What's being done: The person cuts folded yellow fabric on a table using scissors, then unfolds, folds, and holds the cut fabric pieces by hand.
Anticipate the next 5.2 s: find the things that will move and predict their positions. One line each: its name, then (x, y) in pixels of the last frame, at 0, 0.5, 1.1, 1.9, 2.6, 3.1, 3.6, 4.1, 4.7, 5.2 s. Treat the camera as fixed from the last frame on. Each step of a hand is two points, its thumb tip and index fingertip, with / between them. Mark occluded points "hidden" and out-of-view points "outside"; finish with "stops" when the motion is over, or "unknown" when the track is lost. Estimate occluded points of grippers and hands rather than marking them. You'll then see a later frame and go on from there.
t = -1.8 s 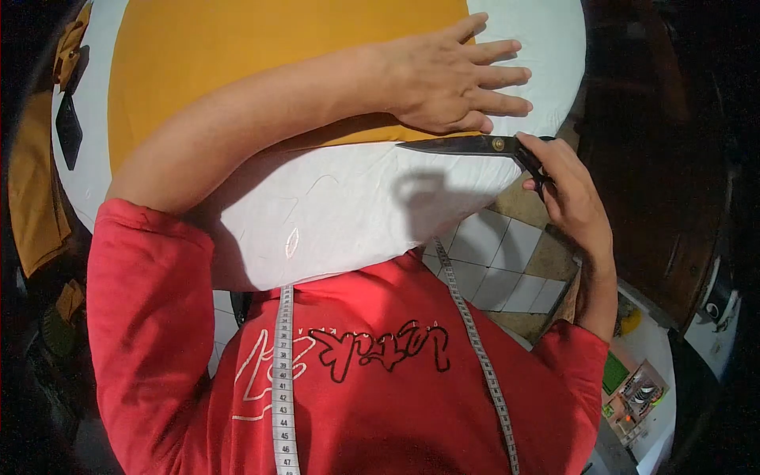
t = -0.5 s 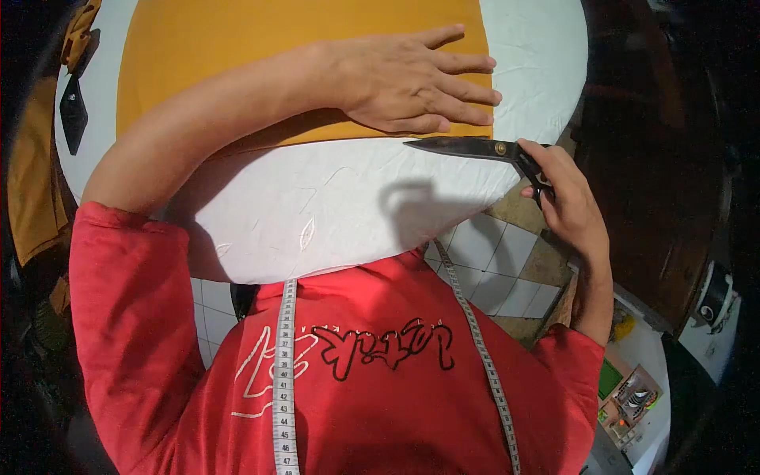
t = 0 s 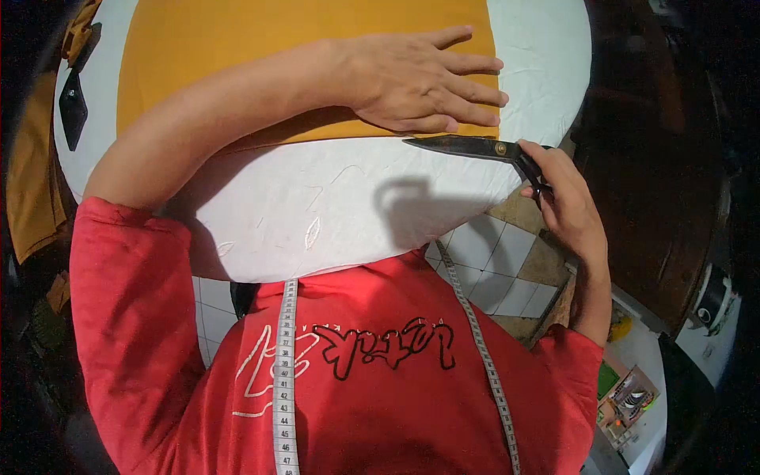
black tailor scissors: (499, 150) (493, 147) (473, 151) (465, 168) (463, 152) (456, 150) (446, 152) (443, 156) stops
right hand: (531, 189)/(523, 144) (529, 187)/(517, 142) (508, 192)/(499, 145) (498, 205)/(488, 162) (505, 196)/(483, 148) (492, 186)/(477, 143) (486, 191)/(467, 146) (479, 194)/(464, 150) (485, 191)/(470, 149) (481, 192)/(462, 147)

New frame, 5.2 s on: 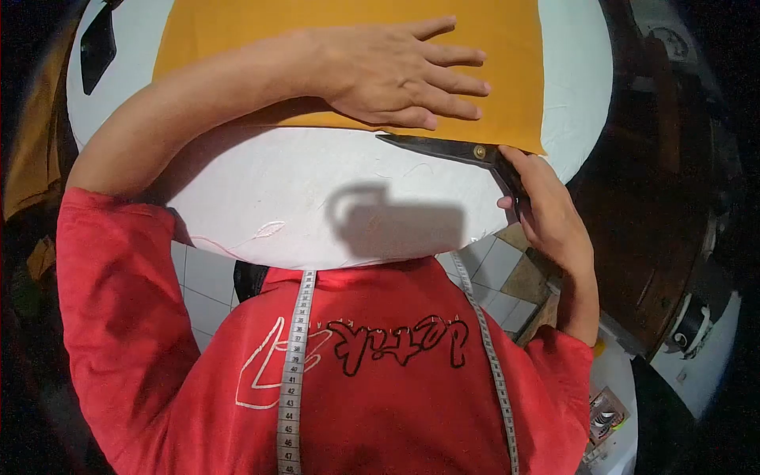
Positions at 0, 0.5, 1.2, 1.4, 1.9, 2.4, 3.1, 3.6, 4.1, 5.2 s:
black tailor scissors: (477, 153) (468, 149) (460, 147) (457, 147) (439, 140) (434, 139) (438, 148) (425, 144) (426, 147) (403, 138)
right hand: (511, 197)/(503, 149) (509, 200)/(496, 147) (500, 199)/(489, 144) (498, 199)/(485, 143) (484, 193)/(473, 137) (477, 197)/(466, 137) (483, 206)/(467, 146) (473, 201)/(456, 144) (466, 200)/(454, 145) (450, 192)/(435, 135)

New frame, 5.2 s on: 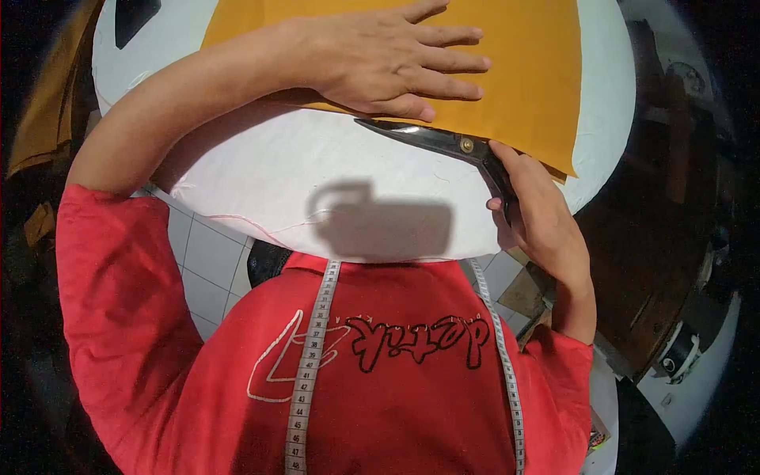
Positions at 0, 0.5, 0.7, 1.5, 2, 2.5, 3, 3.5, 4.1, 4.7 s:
black tailor scissors: (464, 145) (460, 145) (461, 144) (458, 139) (457, 136) (450, 133) (449, 132) (449, 134) (448, 136) (456, 137)
left hand: (435, 111)/(476, 83) (435, 114)/(473, 83) (450, 120)/(483, 90) unknown
right hand: (502, 200)/(496, 146) (493, 196)/(484, 142) (500, 195)/(491, 144) (498, 199)/(491, 142) (497, 196)/(489, 138) (489, 195)/(481, 134) (490, 197)/(482, 138) unknown

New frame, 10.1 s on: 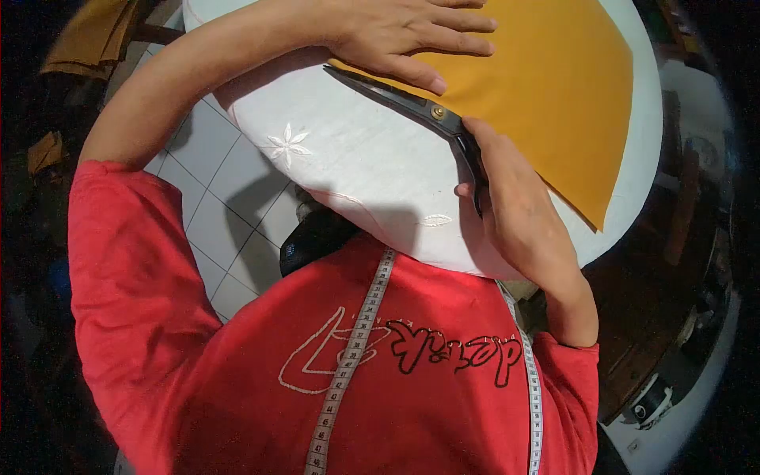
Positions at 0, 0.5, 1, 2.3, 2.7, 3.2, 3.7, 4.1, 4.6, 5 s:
black tailor scissors: (437, 114) (437, 120) (430, 140) (619, 152) (624, 156) (598, 122) (620, 165) stops
right hand: (472, 190)/(466, 127) (474, 193)/(466, 134) (473, 208)/(464, 154) (610, 172)/(617, 162) (614, 175)/(621, 166) (584, 122)/(600, 116) (583, 127)/(599, 119) (604, 147)/(619, 139) (603, 151)/(618, 142) (591, 151)/(607, 142)

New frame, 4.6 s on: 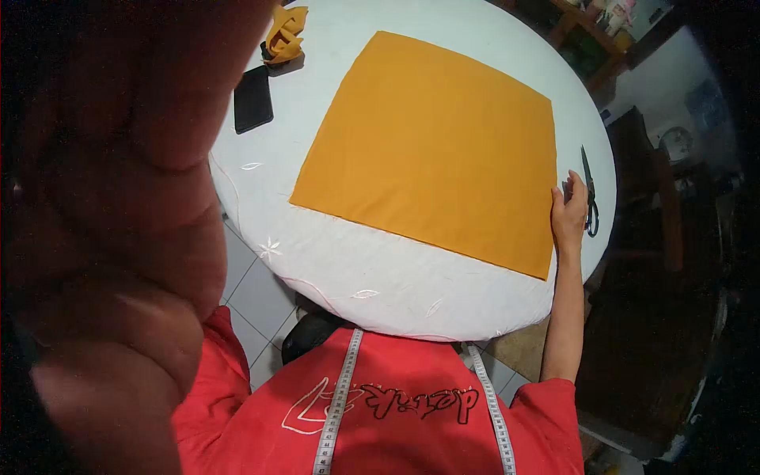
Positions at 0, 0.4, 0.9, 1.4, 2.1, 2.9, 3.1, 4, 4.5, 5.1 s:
folded yellow fabric panel: (439, 145) (439, 145) (439, 145) (439, 145) (439, 145) (439, 145) (439, 145) (439, 145) (439, 145) (419, 153)
left hand: (176, 386)/(33, 198) (187, 350)/(112, 241) (162, 345)/(88, 245) unknown
right hand: (556, 190)/(568, 173) (545, 197)/(557, 179) (542, 192)/(551, 176) (554, 188)/(565, 171) (543, 434)/(588, 440) (423, 172)/(437, 137) (423, 169)/(426, 139) (427, 160)/(426, 141) (557, 221)/(561, 208) (537, 236)/(540, 227)

